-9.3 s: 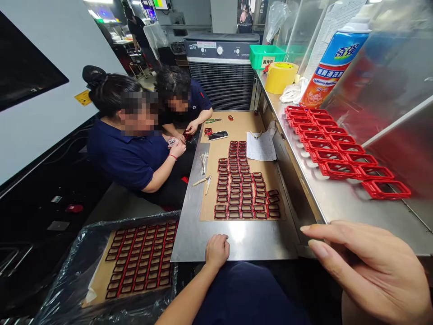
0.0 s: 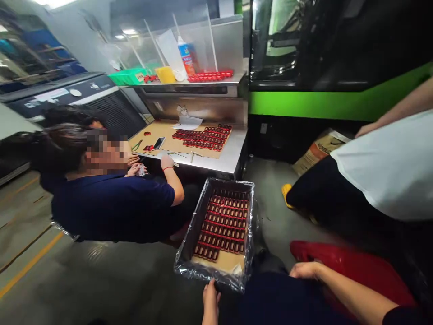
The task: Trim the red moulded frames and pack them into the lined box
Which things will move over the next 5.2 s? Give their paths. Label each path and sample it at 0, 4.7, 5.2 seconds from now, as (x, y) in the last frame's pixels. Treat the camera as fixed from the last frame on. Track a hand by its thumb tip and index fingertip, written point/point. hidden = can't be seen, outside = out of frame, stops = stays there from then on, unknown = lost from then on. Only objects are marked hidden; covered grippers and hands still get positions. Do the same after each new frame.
right hand: (288, 285)/(294, 287) (268, 277)/(266, 277) (248, 263)/(252, 269)

